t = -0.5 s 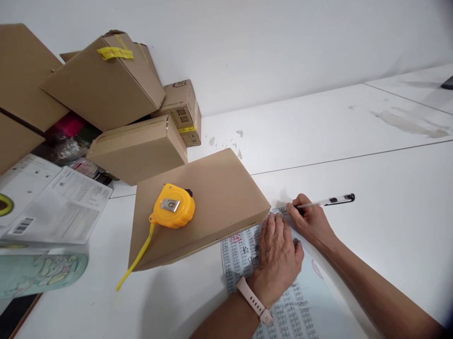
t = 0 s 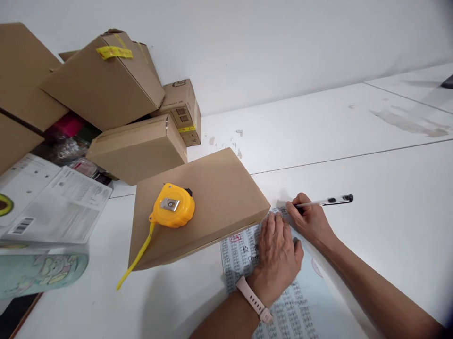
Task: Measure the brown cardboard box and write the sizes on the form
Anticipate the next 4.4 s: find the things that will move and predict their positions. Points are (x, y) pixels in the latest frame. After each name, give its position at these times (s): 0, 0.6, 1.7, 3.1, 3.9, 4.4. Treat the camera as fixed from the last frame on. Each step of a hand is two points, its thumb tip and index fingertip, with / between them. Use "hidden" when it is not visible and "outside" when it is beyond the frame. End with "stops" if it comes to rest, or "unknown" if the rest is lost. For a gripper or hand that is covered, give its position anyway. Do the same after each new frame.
yellow tape measure: (173, 206) (173, 206) (173, 206) (181, 231) (116, 220) hidden
black and white pen: (319, 202) (321, 201) (340, 208) hidden hidden hidden
right hand: (286, 203)/(295, 211) (286, 203)/(295, 211) (294, 199)/(296, 202) (261, 210)/(260, 237) (228, 171)/(241, 182) (228, 171)/(237, 184)

